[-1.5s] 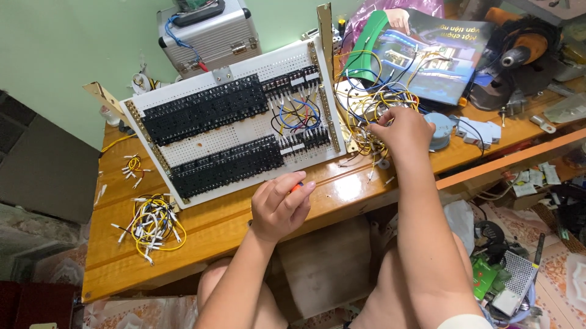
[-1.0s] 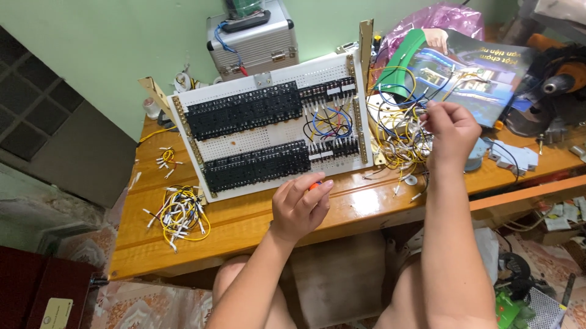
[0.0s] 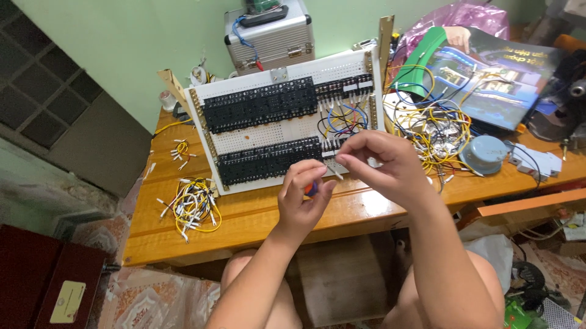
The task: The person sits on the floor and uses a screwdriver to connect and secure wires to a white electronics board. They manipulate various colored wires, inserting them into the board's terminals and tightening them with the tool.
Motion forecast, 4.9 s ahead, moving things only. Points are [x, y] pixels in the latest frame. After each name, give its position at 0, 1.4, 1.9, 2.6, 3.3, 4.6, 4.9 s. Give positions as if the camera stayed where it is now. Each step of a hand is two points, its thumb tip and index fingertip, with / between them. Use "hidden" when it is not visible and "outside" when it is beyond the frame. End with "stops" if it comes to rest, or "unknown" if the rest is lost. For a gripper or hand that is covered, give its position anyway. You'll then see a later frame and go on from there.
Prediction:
orange and blue screwdriver: [311, 189] [339, 147] [333, 165] [334, 181] [337, 184] [325, 174] [325, 151]
short black wire with white ends: [337, 163] [359, 100] [359, 96] [351, 109] [345, 112] [343, 118] [340, 124]
left hand: [330, 181]/[325, 169] [343, 141]/[344, 121] [336, 159]/[339, 139] [335, 175]/[339, 158] [338, 176]/[345, 161] [333, 165]/[334, 147] [341, 146]/[340, 141]
right hand: [341, 158]/[339, 156] [359, 94]/[368, 85] [353, 93]/[356, 85] [353, 104]/[353, 98] [351, 110]/[350, 108] [346, 106]/[349, 100] [341, 108]/[348, 100]

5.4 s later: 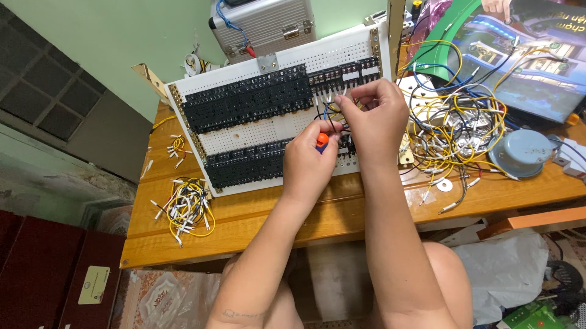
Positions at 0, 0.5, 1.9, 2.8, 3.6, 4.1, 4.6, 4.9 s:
orange and blue screwdriver: [320, 143] [328, 148] [331, 149] [330, 144] [326, 143] [332, 145] [340, 145] [333, 147]

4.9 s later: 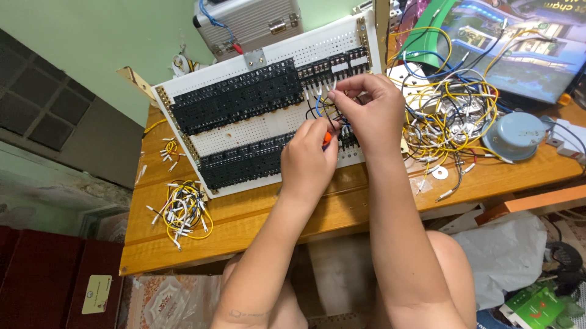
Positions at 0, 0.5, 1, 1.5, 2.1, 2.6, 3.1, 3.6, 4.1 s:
orange and blue screwdriver: [326, 141] [290, 115] [342, 76] [353, 77] hidden hidden [306, 136] [313, 164] [347, 187]
short black wire with white ends: [332, 111] [333, 101] hidden hidden hidden hidden [346, 104] [340, 117] [334, 113]
left hand: [334, 136]/[334, 127] [297, 115]/[274, 92] [354, 84]/[335, 62] [363, 85]/[356, 52] [358, 98]/[383, 56] [377, 107]/[405, 76] [316, 149]/[289, 144] [325, 175]/[316, 172] [360, 198]/[380, 190]
right hand: [332, 92]/[339, 83] [331, 90]/[339, 87] [334, 91]/[342, 89] [337, 91]/[342, 90] [342, 94]/[344, 93] [351, 87]/[350, 99] [349, 89]/[356, 82] [354, 138]/[349, 127] [344, 131]/[338, 127]

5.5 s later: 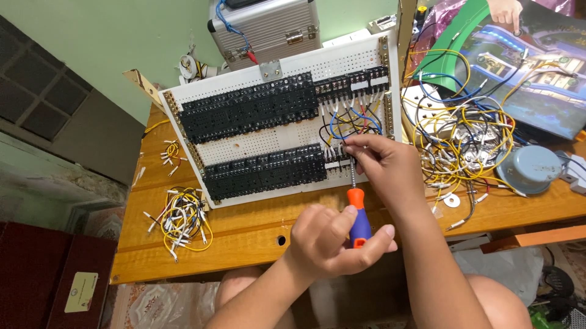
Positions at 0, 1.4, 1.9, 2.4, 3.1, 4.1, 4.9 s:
left hand: [397, 245]/[391, 233] [388, 234]/[388, 230] [382, 233]/[388, 229] [377, 223]/[392, 226] [383, 227]/[398, 230] [385, 226]/[399, 231] [376, 246]/[401, 253]
right hand: [349, 149]/[346, 143] [351, 144]/[356, 145] [354, 144]/[358, 147] [355, 146]/[357, 146] [349, 145]/[353, 144] [349, 147]/[352, 143] [350, 151]/[353, 149]

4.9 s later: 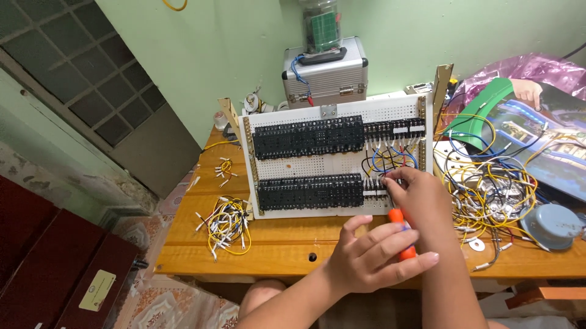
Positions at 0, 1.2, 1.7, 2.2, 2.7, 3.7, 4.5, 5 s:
left hand: [410, 253]/[434, 258] [410, 246]/[430, 249] [416, 246]/[428, 254] [408, 251]/[425, 244] [393, 245]/[412, 242] [406, 247]/[423, 241] [404, 239]/[422, 247] [402, 235]/[424, 247]

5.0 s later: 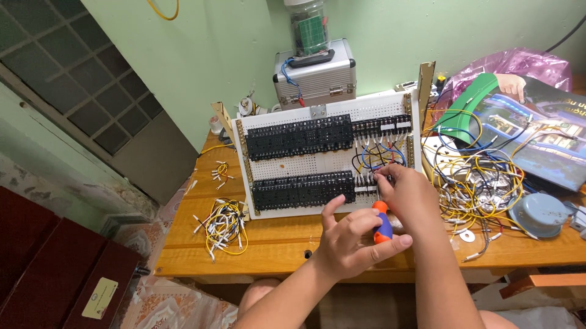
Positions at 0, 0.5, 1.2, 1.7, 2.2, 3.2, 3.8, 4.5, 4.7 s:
orange and blue screwdriver: [380, 211] [383, 212] [384, 223] [381, 224] [374, 225] [258, 218] [271, 227] [274, 236] [278, 237]
white electronics board with black terminal blocks: [328, 158] [328, 158] [328, 158] [328, 158] [328, 158] [328, 158] [332, 162] [335, 166] [335, 169]
left hand: [389, 227]/[409, 237] [396, 233]/[413, 239] [401, 253]/[412, 258] [393, 251]/[407, 260] [383, 243]/[381, 240] [259, 208]/[238, 193] [265, 208]/[252, 189] [264, 215]/[252, 197] [269, 219]/[258, 202]
right hand: [378, 177]/[379, 176] [379, 178]/[378, 177] [378, 178]/[378, 180] [380, 179]/[378, 177] [403, 182]/[405, 185] [396, 188]/[422, 159] [406, 195]/[421, 170] [411, 202]/[420, 182] [411, 204]/[419, 183]

